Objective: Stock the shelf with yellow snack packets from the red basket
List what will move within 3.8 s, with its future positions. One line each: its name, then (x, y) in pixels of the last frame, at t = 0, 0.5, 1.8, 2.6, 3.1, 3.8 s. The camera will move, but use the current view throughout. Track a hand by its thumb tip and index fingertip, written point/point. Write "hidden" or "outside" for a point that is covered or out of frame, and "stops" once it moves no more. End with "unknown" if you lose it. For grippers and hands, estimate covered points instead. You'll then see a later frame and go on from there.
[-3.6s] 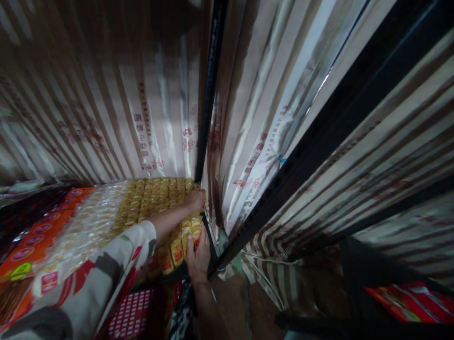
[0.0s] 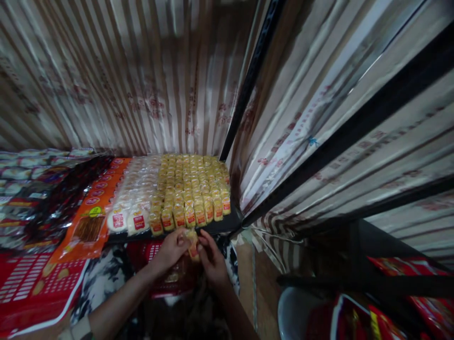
yellow snack packet: (192, 245) (205, 232) (233, 176) hidden hidden hidden
left hand: (194, 239)/(192, 239) (206, 226)/(201, 222) (235, 178)/(236, 175) (233, 178)/(236, 178) unknown
right hand: (200, 246)/(200, 232) (213, 239)/(211, 229) (222, 205)/(231, 195) (222, 205)/(231, 195) (222, 206)/(231, 196) (222, 209)/(235, 197)

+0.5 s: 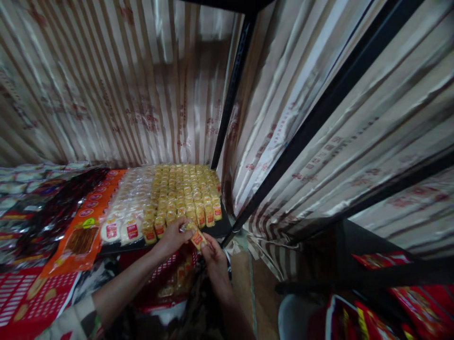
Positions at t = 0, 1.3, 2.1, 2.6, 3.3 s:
yellow snack packet: (196, 237) (222, 183) hidden hidden hidden
left hand: (196, 231)/(192, 227) (224, 185)/(225, 182) (223, 185)/(226, 185) unknown
right hand: (204, 243)/(203, 235) (213, 211)/(221, 201) (212, 211)/(221, 201) (212, 212)/(222, 202) (213, 215)/(225, 202)

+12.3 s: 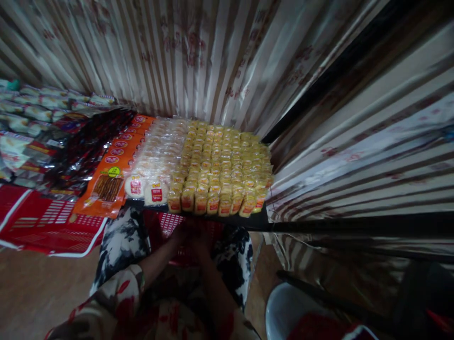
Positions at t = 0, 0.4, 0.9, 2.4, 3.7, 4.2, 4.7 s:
yellow snack packet: hidden (193, 229) (205, 246) (281, 188) hidden hidden hidden
left hand: (196, 231)/(194, 226) (198, 240)/(193, 224) (201, 248)/(196, 241) (276, 190)/(281, 177) (282, 195)/(278, 187) (282, 191)/(281, 187) (244, 186)/(245, 185)
right hand: (192, 225)/(193, 222) (195, 236)/(196, 227) (215, 249)/(218, 230) (249, 212)/(260, 200) (266, 208)/(270, 196) (262, 207)/(270, 195) (270, 209)/(275, 195)

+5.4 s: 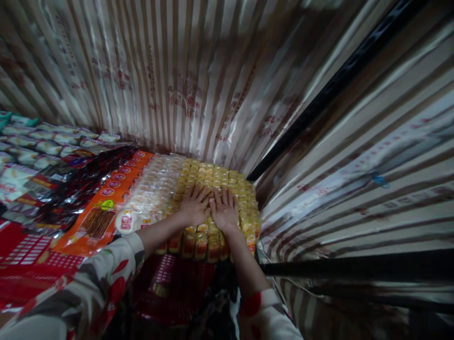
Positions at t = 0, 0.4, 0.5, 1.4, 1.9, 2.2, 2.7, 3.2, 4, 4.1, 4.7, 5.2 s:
yellow snack packet: hidden hidden hidden hidden hidden hidden hidden hidden (248, 270) (244, 271) (232, 253) hidden
left hand: (210, 209)/(213, 195) (209, 212)/(212, 197) (209, 212)/(212, 197) (214, 222)/(213, 208) (160, 230)/(167, 216) (175, 222)/(180, 209) (206, 210)/(209, 193) (212, 196)/(211, 184) (210, 197)/(208, 184) (210, 196)/(208, 183) (214, 203)/(215, 194) (223, 222)/(225, 206)
right hand: (212, 201)/(216, 190) (209, 203)/(215, 192) (209, 203)/(216, 192) (234, 243)/(245, 232) (234, 242)/(243, 233) (230, 242)/(238, 227) (215, 204)/(222, 191) (215, 189)/(221, 179) (245, 283)/(250, 273) (243, 281)/(248, 271) (226, 284)/(228, 269) (230, 234)/(237, 220)

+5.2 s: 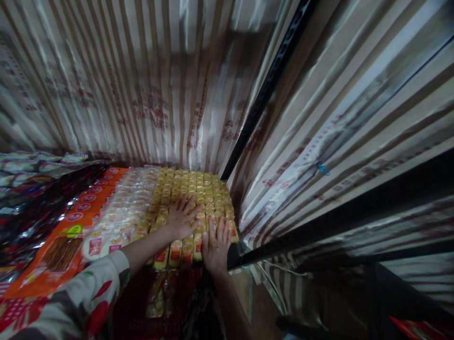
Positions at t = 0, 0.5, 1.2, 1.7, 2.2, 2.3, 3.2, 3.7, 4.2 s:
left hand: (199, 223)/(201, 207) (200, 209)/(200, 195) (209, 199)/(207, 188) (209, 197)/(208, 185) (210, 193)/(209, 183) (211, 194)/(209, 183) (190, 184)/(186, 174) (193, 194)/(191, 183) (194, 221)/(193, 204)
right hand: (207, 233)/(212, 218) (219, 216)/(226, 206) (215, 225)/(224, 213) (217, 224)/(227, 214) (216, 228)/(228, 216) (213, 227)/(225, 215) (214, 228)/(217, 218) (213, 226)/(223, 214) (194, 240)/(202, 224)

